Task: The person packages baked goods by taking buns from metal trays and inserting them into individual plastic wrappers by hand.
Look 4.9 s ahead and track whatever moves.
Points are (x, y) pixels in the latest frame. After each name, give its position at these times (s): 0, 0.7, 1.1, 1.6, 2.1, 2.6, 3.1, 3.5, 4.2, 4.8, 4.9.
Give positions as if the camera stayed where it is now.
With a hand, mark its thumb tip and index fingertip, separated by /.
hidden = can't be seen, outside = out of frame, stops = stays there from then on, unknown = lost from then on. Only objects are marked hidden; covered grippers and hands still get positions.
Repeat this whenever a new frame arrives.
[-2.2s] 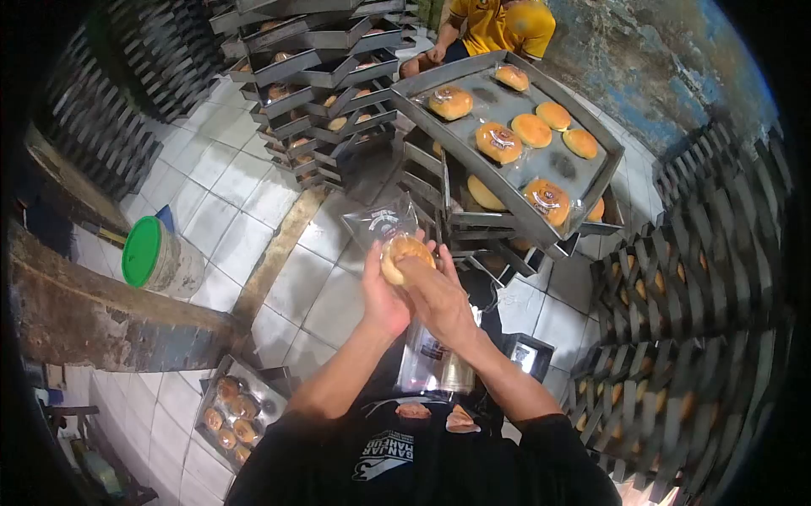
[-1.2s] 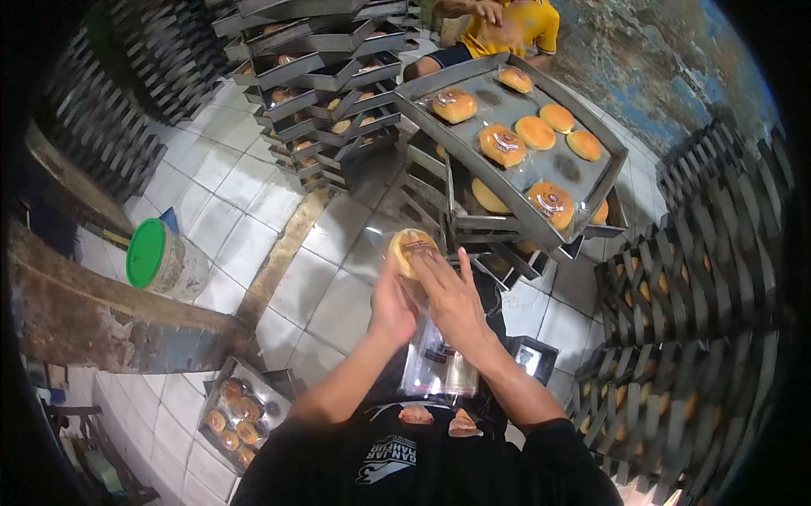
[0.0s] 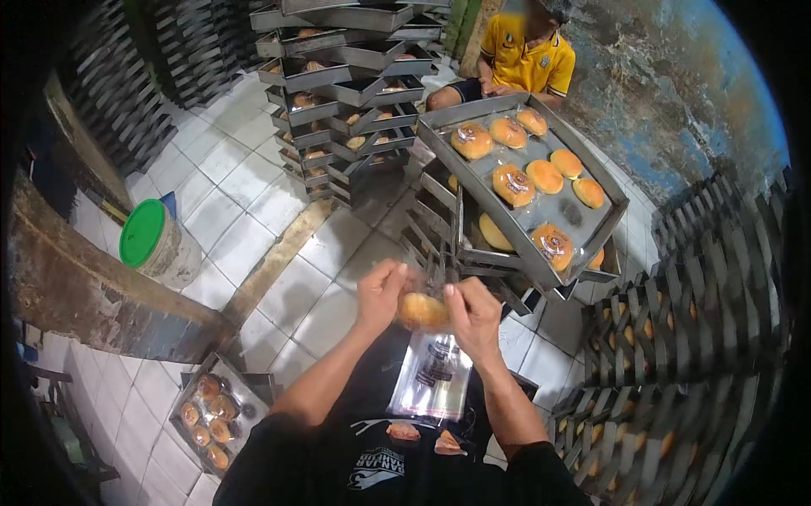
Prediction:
golden round bun: (423, 310) (536, 245) (565, 215) stops
golden round bun: (588, 192) (588, 192) (588, 192) (587, 191) (603, 192) (459, 306) (412, 282) (418, 271) (411, 311) (413, 305) (411, 298)
clear printed plastic wrapper: (424, 301) (536, 245) (565, 215) stops
clear printed plastic wrapper: hidden hidden (430, 367) (418, 302) (411, 276) (424, 253) (403, 277) (416, 274) (409, 312) (413, 301) (408, 298)
left hand: (404, 265)/(408, 272) (446, 305)/(445, 282) (422, 374)/(435, 359) (417, 312)/(424, 320) (411, 292)/(417, 298) (431, 260)/(441, 269) (406, 277)/(421, 267) (383, 255)/(423, 253) (381, 281)/(417, 288) (385, 272)/(386, 280) (379, 299)/(381, 307)
right hand: (449, 281)/(452, 288) (548, 291)/(554, 287) (475, 370)/(481, 355) (593, 168)/(599, 182) (602, 189)/(601, 185) (453, 328)/(462, 313) (431, 317)/(426, 283) (412, 333)/(412, 328) (433, 337)/(443, 317) (458, 277)/(456, 297) (450, 307)/(447, 326)

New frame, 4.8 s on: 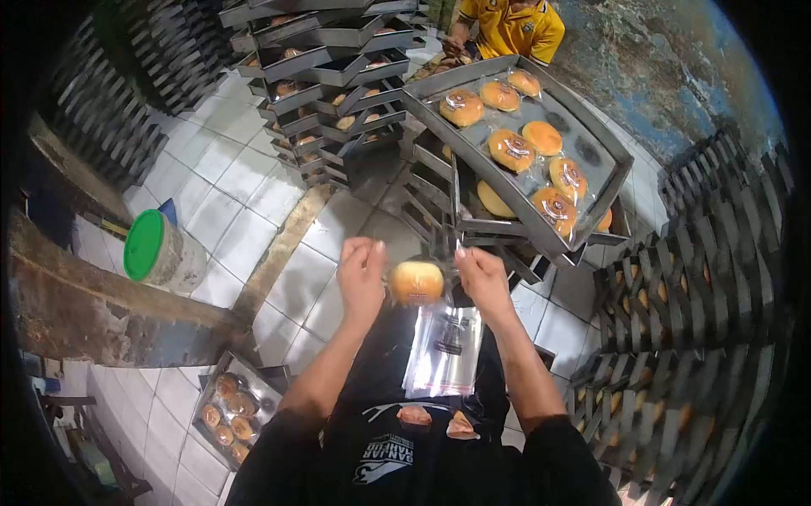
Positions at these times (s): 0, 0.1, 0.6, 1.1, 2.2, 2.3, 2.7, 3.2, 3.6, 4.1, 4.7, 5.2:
golden round bun: (417, 282) (414, 275) (581, 165) (594, 146) stops
golden round bun: (542, 138) (542, 138) (542, 138) (542, 138) (434, 271) (458, 262) (424, 258) (423, 247) (407, 260) (417, 299) (409, 295) (569, 130)
clear printed plastic wrapper: (417, 278) (412, 275) (579, 167) (594, 146) stops
clear printed plastic wrapper: hidden hidden hidden (496, 323) (405, 204) (410, 210) (430, 254) (425, 253) (404, 268) (418, 292) (408, 294) (569, 130)
left hand: (381, 251)/(384, 260) (378, 280)/(382, 288) (458, 317)/(458, 279) (441, 356)/(446, 342) (402, 214)/(410, 219) (413, 223)/(424, 224) (409, 269)/(424, 259) (388, 232)/(429, 230) (373, 246)/(406, 242) (388, 262)/(410, 262) (380, 294)/(384, 304) (436, 341)/(445, 320)
right hand: (458, 250)/(458, 271) (453, 282)/(452, 302) (599, 230)/(607, 220) (488, 360)/(491, 353) (439, 293)/(445, 269) (461, 282)/(469, 262) (426, 301)/(418, 268) (414, 315)/(419, 306) (400, 333)/(415, 334) (447, 277)/(447, 278) (438, 315)/(434, 329) (528, 271)/(545, 244)

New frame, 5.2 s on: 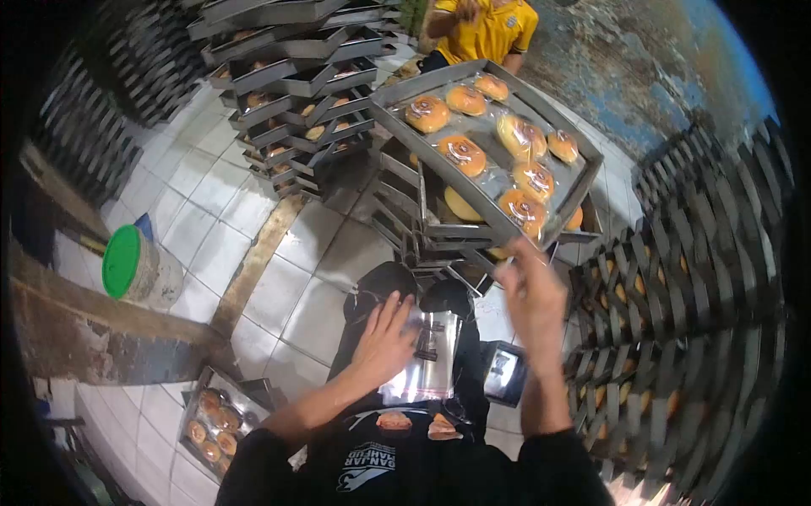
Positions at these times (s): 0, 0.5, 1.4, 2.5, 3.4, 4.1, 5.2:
golden round bun: (574, 219) (574, 219) (437, 297) (386, 257) (392, 282) (553, 207) (553, 207)
golden round bun: (463, 204) (463, 204) (463, 204) (463, 204) (463, 204) (463, 204) (479, 202)
clear printed plastic wrapper: hidden (435, 337) (382, 241) (385, 262) (392, 279) (554, 206) (554, 206)
left hand: (410, 347)/(417, 325) (421, 359)/(421, 362) (378, 243)/(382, 248) (350, 245)/(390, 239) (353, 260)/(355, 267) (411, 348)/(420, 322) (352, 253)/(365, 254)
right hand: (495, 273)/(511, 245) (502, 331)/(503, 324) (436, 318)/(447, 284) (377, 331)/(380, 332) (426, 245)/(433, 268) (542, 281)/(555, 265) (468, 224)/(484, 185)

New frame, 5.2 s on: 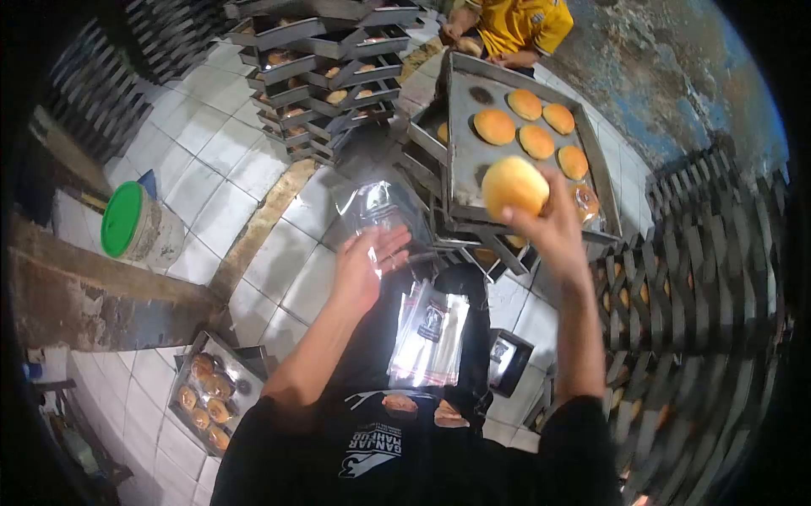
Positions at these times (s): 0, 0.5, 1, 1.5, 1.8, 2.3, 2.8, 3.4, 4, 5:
golden round bun: (514, 188) (433, 261) (403, 235) (373, 224) (400, 276) (410, 282) (407, 276) (483, 176) stops
golden round bun: (552, 201) (552, 201) (552, 201) (552, 201) (552, 201) (552, 201) (552, 201) (552, 201) (547, 204) (393, 265)
clear printed plastic wrapper: (375, 215) (403, 225) (394, 227) (375, 227) (400, 273) (410, 276) (407, 276) (483, 176) stops
clear printed plastic wrapper: hidden hidden hidden hidden hidden hidden hidden (426, 328) (405, 286) (375, 219)
left hand: (373, 226)/(386, 228) (412, 235)/(436, 241) (394, 230)/(413, 220) (338, 210)/(377, 206) (370, 244)/(386, 238) (375, 228)/(387, 243) (377, 270)/(384, 279) (411, 350)/(427, 336) (396, 292)/(399, 304) (384, 242)/(405, 240)
right hand: (505, 211)/(524, 172) (441, 283)/(441, 259) (407, 276)/(399, 247) (406, 327)/(414, 318) (427, 285)/(431, 269) (441, 243)/(438, 261) (435, 296)/(427, 309) (458, 351)/(468, 315) (537, 185)/(549, 178) (403, 304)/(398, 276)

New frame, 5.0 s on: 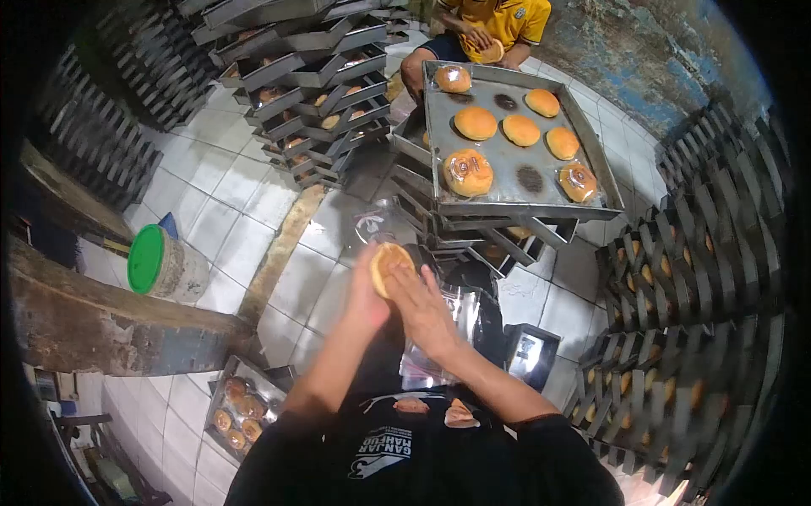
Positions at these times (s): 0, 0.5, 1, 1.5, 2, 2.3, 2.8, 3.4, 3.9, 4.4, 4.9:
golden round bun: (392, 269) (398, 237) (390, 248) (417, 288) (415, 306) (411, 287) (520, 186) (535, 162) stops
golden round bun: (475, 123) (475, 123) (475, 123) (475, 123) (475, 123) (475, 123) (475, 123) (475, 123) (475, 123) (477, 122) (422, 258)
clear printed plastic wrapper: (376, 230) (400, 242) (393, 253) (420, 279) (415, 293) (412, 288) (520, 185) (535, 162) stops
clear printed plastic wrapper: hidden hidden hidden hidden hidden hidden hidden (445, 325) (419, 266) (361, 227) (411, 227)
left hand: (377, 248)/(398, 244) (364, 229)/(396, 224) (352, 236)/(383, 230) (384, 256)/(401, 256) (368, 243)/(385, 254) (370, 285)/(375, 290) (443, 298)/(437, 258) (419, 319)/(428, 315) (399, 261)/(406, 266) (350, 230)/(361, 234) (392, 232)/(417, 234)
right hand: (402, 304)/(392, 278) (409, 292)/(405, 283) (394, 334)/(408, 332) (437, 252)/(438, 254) (418, 259)/(429, 270) (439, 292)/(443, 307) (526, 213)/(546, 183) (468, 227)/(474, 228) (445, 98)/(453, 102) (462, 134)/(474, 115) (427, 280)/(424, 257)

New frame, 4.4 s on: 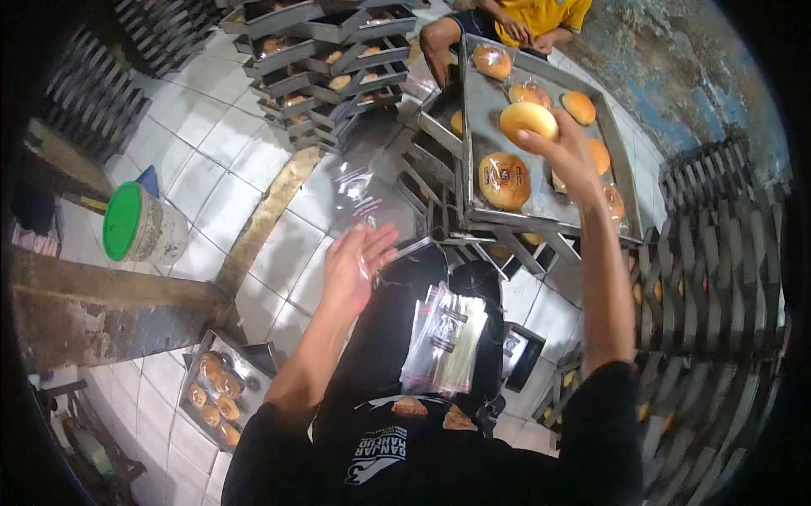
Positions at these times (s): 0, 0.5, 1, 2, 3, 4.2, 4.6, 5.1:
golden round bun: (528, 123) (443, 268) (400, 231) (409, 284) (433, 280) (516, 123) stops
clear printed plastic wrapper: (364, 209) (421, 216) (389, 220) (408, 278) (432, 281) (516, 123) stops
clear printed plastic wrapper: hidden hidden hidden hidden hidden (440, 340) (453, 345) (421, 261)
left hand: (362, 224)/(373, 229) (418, 240)/(444, 243) (393, 238)/(408, 224) (383, 266)/(415, 269) (398, 288)/(402, 280) (368, 313)/(365, 288) (431, 354)/(454, 335) (408, 270)/(417, 281)
right hand: (518, 138)/(528, 115) (452, 302)/(458, 282) (419, 283)/(408, 250) (426, 327)/(438, 305) (452, 314)/(449, 296) (502, 330)/(515, 309) (487, 364)/(502, 340) (552, 116)/(565, 118)

